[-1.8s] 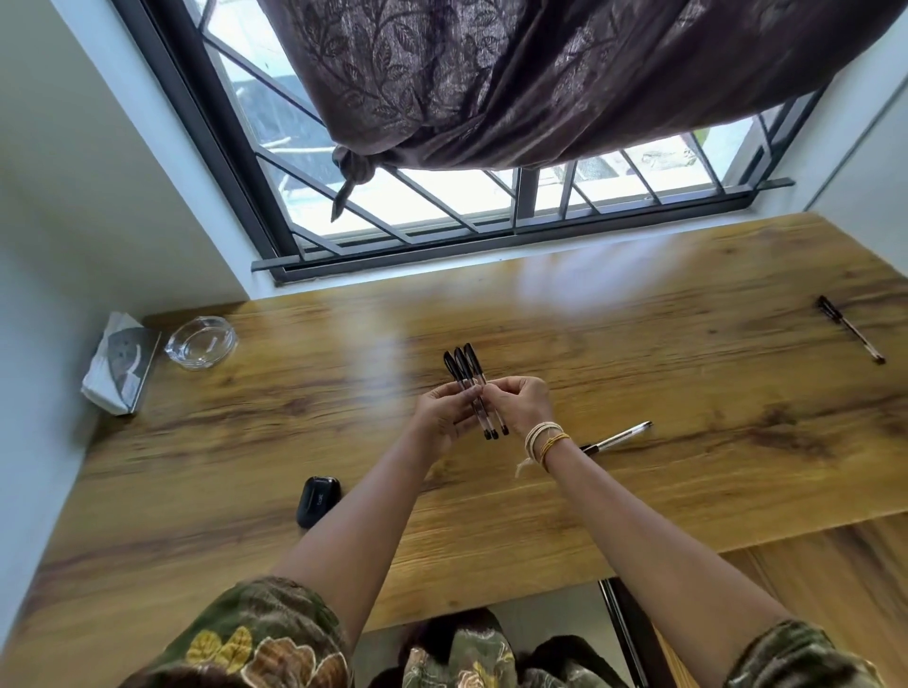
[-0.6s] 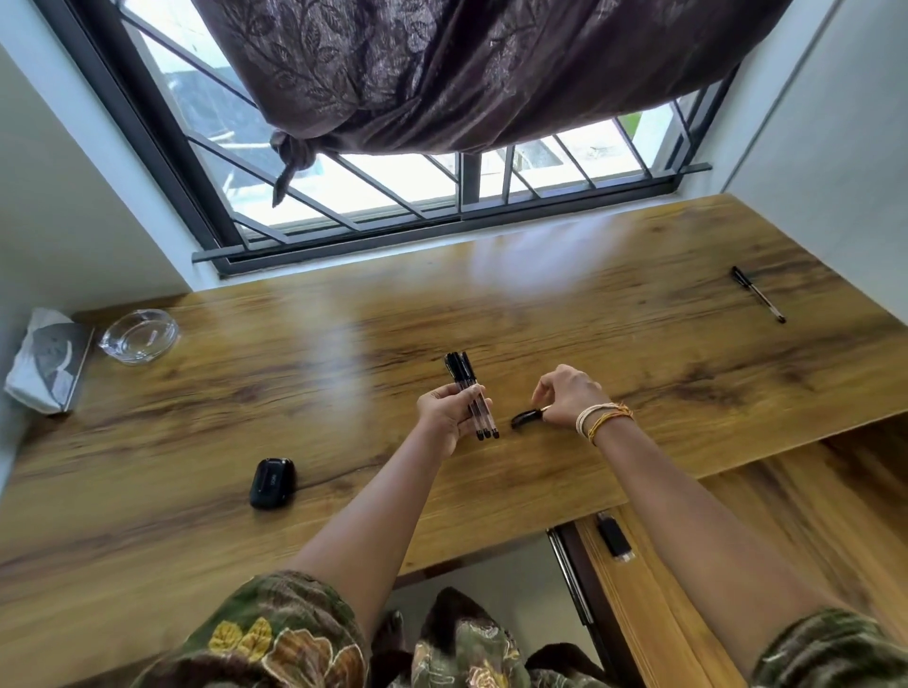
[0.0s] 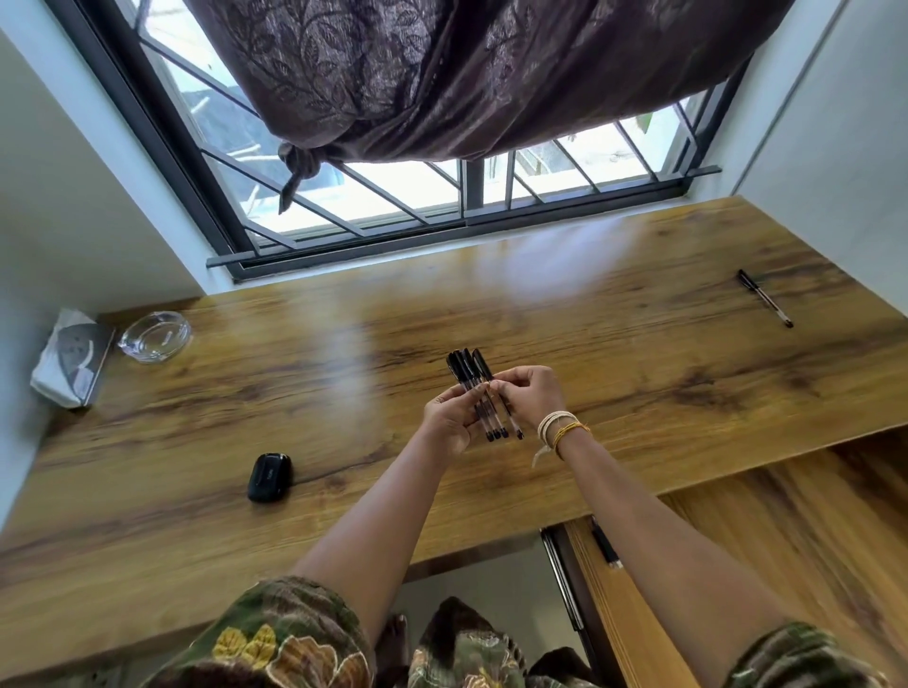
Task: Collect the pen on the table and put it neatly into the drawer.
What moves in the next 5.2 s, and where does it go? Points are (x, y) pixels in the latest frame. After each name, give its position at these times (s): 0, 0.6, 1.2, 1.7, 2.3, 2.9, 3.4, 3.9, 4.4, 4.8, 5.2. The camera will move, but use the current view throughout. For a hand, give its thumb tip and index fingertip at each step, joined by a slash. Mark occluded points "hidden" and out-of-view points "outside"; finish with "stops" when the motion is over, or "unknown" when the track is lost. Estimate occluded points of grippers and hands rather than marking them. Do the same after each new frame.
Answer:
bunch of black-capped pens: (478, 396) (488, 384) (473, 343) (556, 301) (583, 293) (553, 318) (504, 367) (526, 451) (659, 631) (707, 687) (706, 677)
black-capped clear pen: (765, 298) (765, 298) (765, 298) (765, 298) (742, 298) (578, 320) hidden hidden hidden hidden hidden
left hand: (489, 392)/(483, 389) (495, 385)/(493, 382) (488, 351)/(486, 350) (566, 312)/(555, 315) (585, 307)/(582, 308) (561, 329)/(558, 326) (516, 381)/(517, 375) (536, 455)/(537, 448) (661, 613)/(651, 597) (711, 680)/(689, 647) (702, 659)/(673, 637)
right hand: (491, 385)/(493, 384) (491, 372)/(495, 375) (489, 340)/(488, 339) (623, 301)/(612, 299) (723, 299)/(723, 291) (570, 319)/(576, 314) (513, 365)/(520, 362) (534, 433)/(537, 431) (663, 599)/(654, 587) (696, 627)/(685, 618) (692, 638)/(696, 648)

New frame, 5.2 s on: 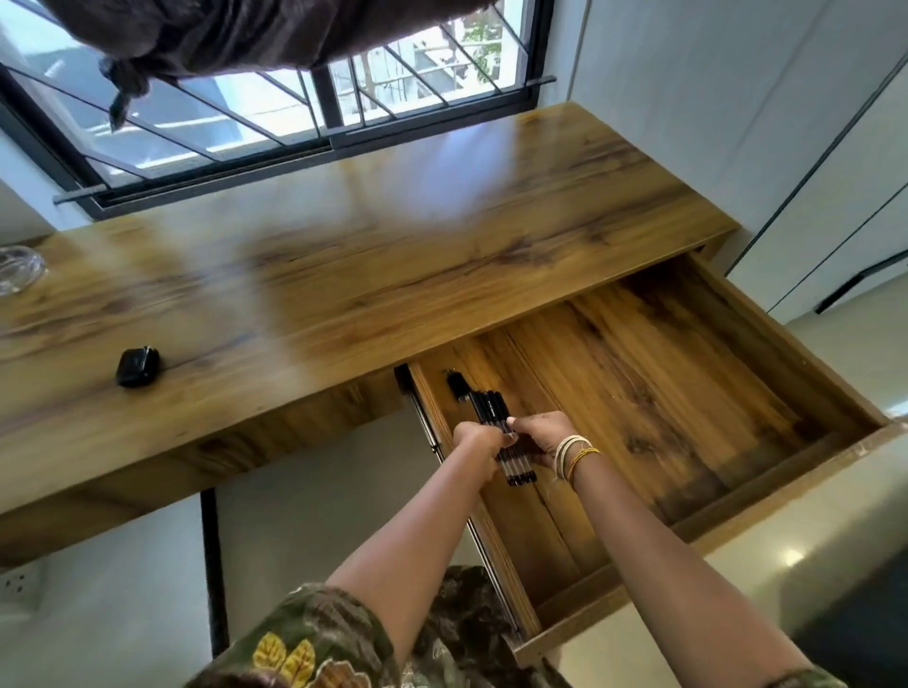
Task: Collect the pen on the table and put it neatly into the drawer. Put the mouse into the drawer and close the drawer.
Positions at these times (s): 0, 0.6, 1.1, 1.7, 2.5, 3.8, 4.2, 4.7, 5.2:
small black mouse: (138, 366) (138, 366) (138, 366) (138, 366) (138, 366) (138, 366) (138, 366) (138, 366) (157, 356)
left hand: (512, 436)/(499, 434) (504, 438)/(516, 439) (496, 440)/(486, 444) (482, 444)/(479, 441) (476, 419)/(466, 404) (348, 401)/(354, 388) (165, 410)/(168, 398) (127, 414)/(106, 396) (127, 414)/(109, 395)
right hand: (506, 425)/(509, 431) (509, 436)/(514, 441) (506, 437)/(506, 436) (519, 431)/(517, 429) (521, 441)/(513, 433) (413, 365)/(411, 371) (268, 365)/(270, 369) (139, 383)/(155, 337) (124, 370)/(173, 339)

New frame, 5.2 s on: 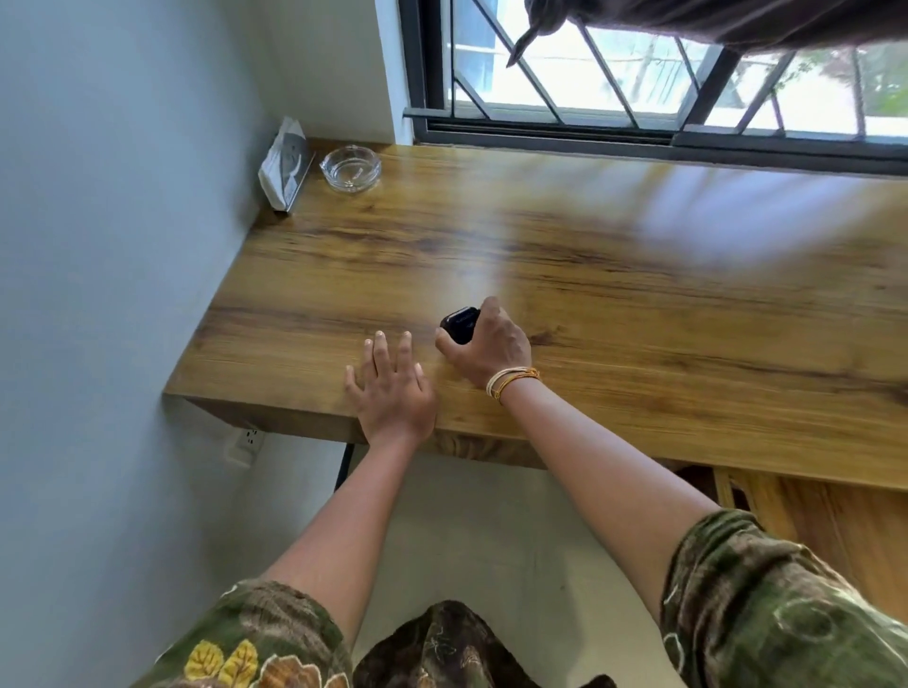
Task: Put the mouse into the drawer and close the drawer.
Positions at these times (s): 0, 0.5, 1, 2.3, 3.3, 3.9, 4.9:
small black mouse: (463, 326) (599, 416) (822, 621) outside outside stops
wooden drawer: (830, 539) (830, 539) (830, 539) (830, 539) outside outside outside
left hand: (415, 369)/(401, 338) (480, 431)/(484, 385) (770, 681)/(716, 596) outside/(722, 669) outside outside outside
right hand: (438, 331)/(482, 315) (565, 424)/(602, 408) (818, 614)/(809, 616) outside outside outside outside

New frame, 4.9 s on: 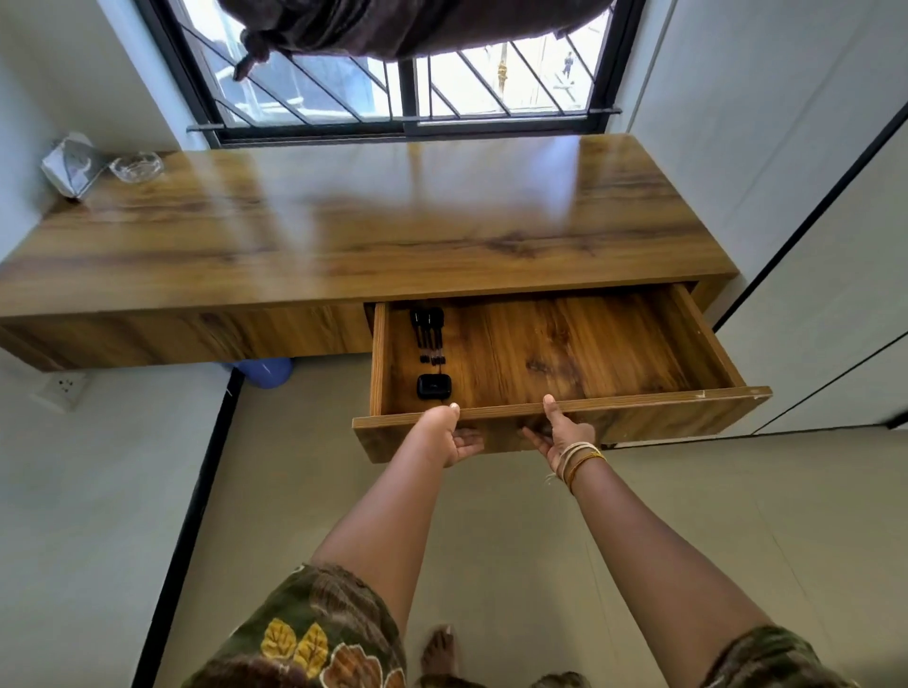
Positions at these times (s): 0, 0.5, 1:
wooden drawer: (553, 357) (540, 334) (537, 321)
left hand: (464, 410)/(469, 427) (458, 348)/(463, 361) (459, 291)/(458, 300)
right hand: (540, 400)/(554, 416) (531, 341)/(544, 361) (528, 271)/(531, 293)

